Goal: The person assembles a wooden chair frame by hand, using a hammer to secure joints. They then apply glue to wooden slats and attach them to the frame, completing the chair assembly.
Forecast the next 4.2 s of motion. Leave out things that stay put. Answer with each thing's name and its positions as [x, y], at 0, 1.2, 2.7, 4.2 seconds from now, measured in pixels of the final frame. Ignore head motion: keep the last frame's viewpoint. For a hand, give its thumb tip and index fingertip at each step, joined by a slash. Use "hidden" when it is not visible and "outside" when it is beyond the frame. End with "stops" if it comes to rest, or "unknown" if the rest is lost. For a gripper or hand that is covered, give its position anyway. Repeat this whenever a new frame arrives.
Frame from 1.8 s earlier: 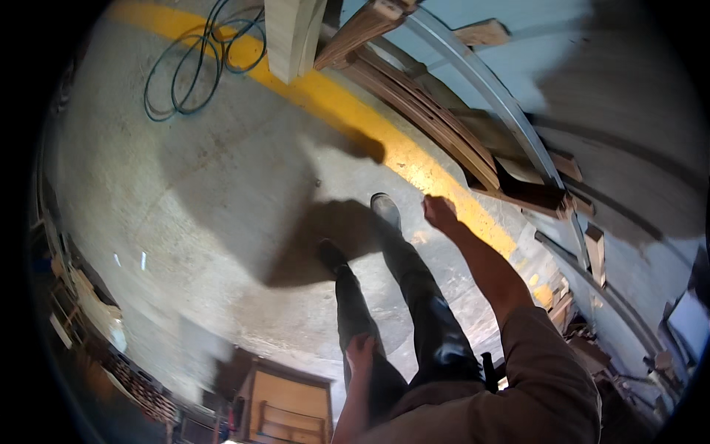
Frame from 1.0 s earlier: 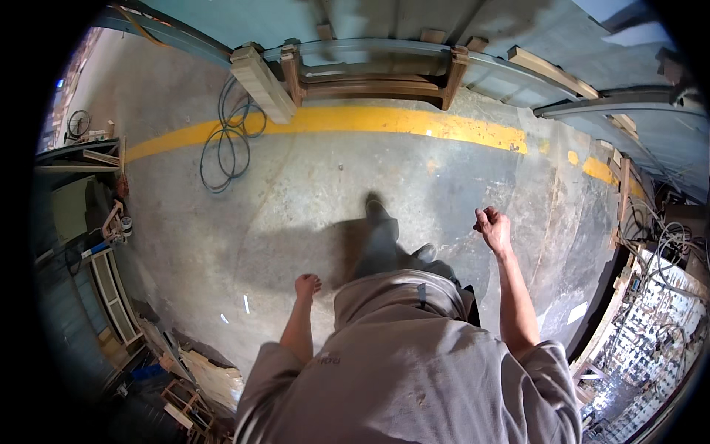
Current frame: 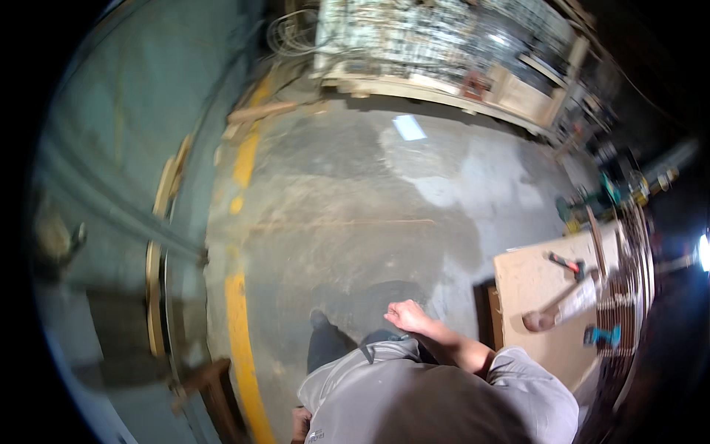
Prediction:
dark wooden chair frame: hidden [599, 201] [606, 227] [589, 128]
left hand: [305, 397]/[305, 400] [398, 155]/[394, 157] [529, 152]/[529, 151] [570, 119]/[565, 112]
right hand: [386, 317]/[392, 315] [502, 187]/[501, 192] [599, 232]/[604, 242] [589, 157]/[589, 151]

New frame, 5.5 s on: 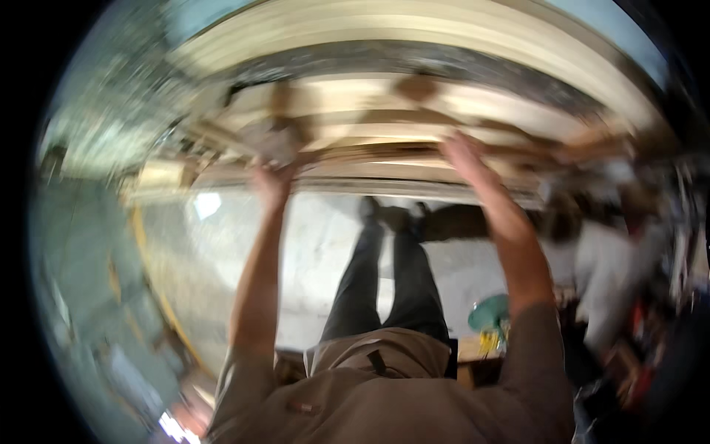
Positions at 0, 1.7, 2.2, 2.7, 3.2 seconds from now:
dark wooden chair frame: [383, 152] [425, 137] [427, 135] [431, 121] [431, 121]
pale blue template strip with writing: outside outside outside outside [486, 145]
left hand: [306, 156]/[284, 140] [326, 139]/[331, 137] [287, 236]/[284, 228] [323, 13]/outside [289, 203]/[296, 162]
right hand: [453, 156]/[452, 149] [473, 127]/[464, 126] [465, 135]/[462, 145] [541, 81]/[516, 71] [460, 177]/[445, 159]

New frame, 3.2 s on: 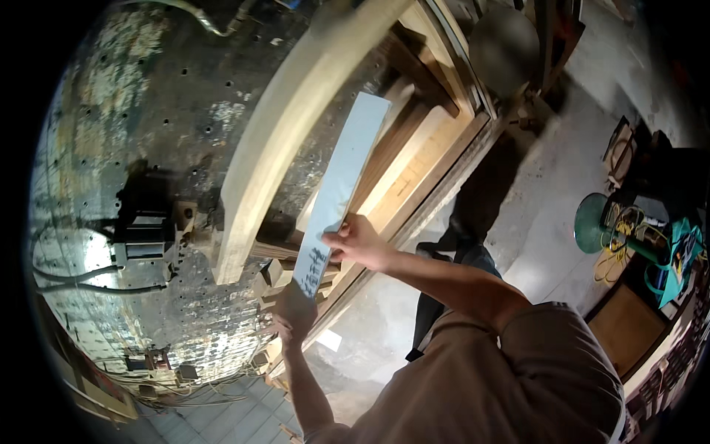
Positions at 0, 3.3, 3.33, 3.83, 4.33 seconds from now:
left hand: [307, 300]/[290, 282] [249, 241]/[245, 235] [247, 246]/[243, 239] [272, 273]/[263, 272] [452, 388]/[449, 385]

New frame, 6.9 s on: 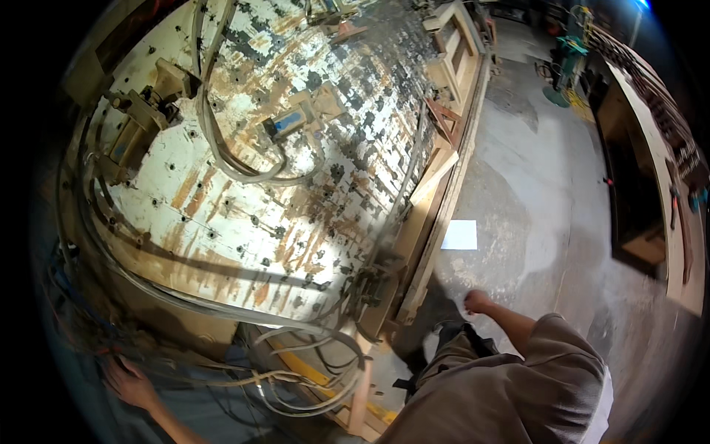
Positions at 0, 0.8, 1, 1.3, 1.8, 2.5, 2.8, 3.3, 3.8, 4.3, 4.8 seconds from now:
left hand: [120, 355]/[108, 352] [87, 335]/[81, 336] [89, 336]/[83, 337] [99, 339]/[92, 342] [94, 337]/[88, 340] [103, 341]/[98, 343] [105, 342]/[97, 342] [95, 337]/[90, 331] [90, 337]/[88, 333] [224, 371]/[221, 366] [438, 336]/[434, 336]
right hand: [463, 304]/[465, 306] [455, 340]/[454, 342] [465, 346]/[463, 351] [474, 354]/[473, 359] [462, 338]/[459, 341] [469, 347]/[467, 352] [469, 349]/[467, 353] [471, 351]/[469, 354] [476, 351]/[474, 355] [506, 358]/[504, 360] [552, 304]/[550, 305]

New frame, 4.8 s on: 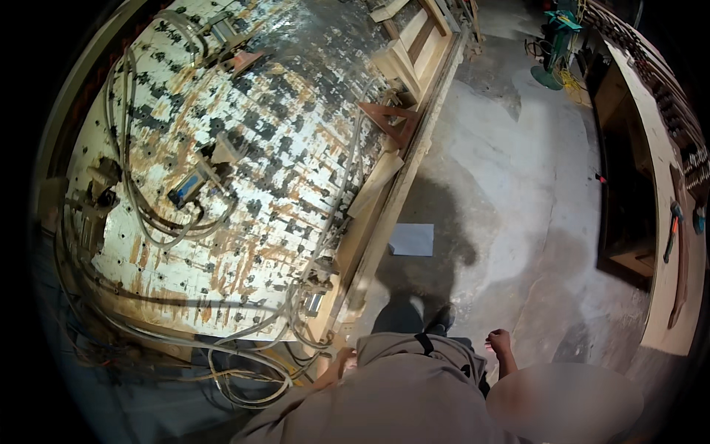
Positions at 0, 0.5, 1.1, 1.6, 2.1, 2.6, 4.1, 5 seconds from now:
left hand: [361, 351]/[360, 349] [433, 231]/[430, 233] [479, 155]/[476, 159] [513, 118]/[509, 121] [503, 85]/[502, 86] [510, 75]/[507, 79] unknown
right hand: [490, 335]/[488, 334] [554, 270]/[552, 271] [574, 210]/[572, 211] [585, 148]/[585, 149] [592, 136]/[592, 139] [564, 101]/[559, 102] [600, 62]/[599, 61] outside

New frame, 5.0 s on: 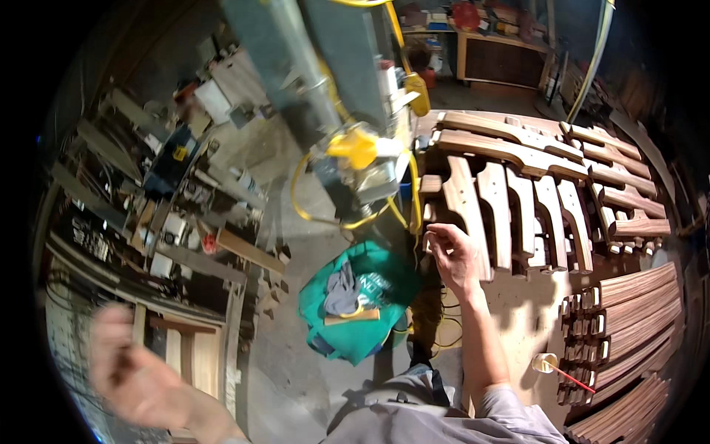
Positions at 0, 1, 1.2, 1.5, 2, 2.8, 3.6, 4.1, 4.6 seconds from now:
dark glasses case: hidden hidden hidden hidden hidden [288, 370] [290, 372] [276, 297] [278, 172]
eyeglasses: hidden hidden hidden hidden hidden hidden hidden [362, 326] [348, 326]
left hand: [197, 331]/[191, 322] [330, 411]/[335, 412] [327, 398]/[331, 397] [352, 422]/[351, 420] [340, 408]/[341, 407] [294, 374]/[287, 362] [293, 385]/[283, 363] [271, 314]/[263, 299] [269, 186]/[269, 174]
right hand: [442, 235]/[442, 226] [469, 150]/[468, 150] [419, 162]/[415, 159] [404, 168]/[399, 162] [462, 157]/[456, 142] [308, 365]/[293, 360] [296, 368]/[289, 362] [375, 335]/[373, 333] [355, 334]/[354, 331]

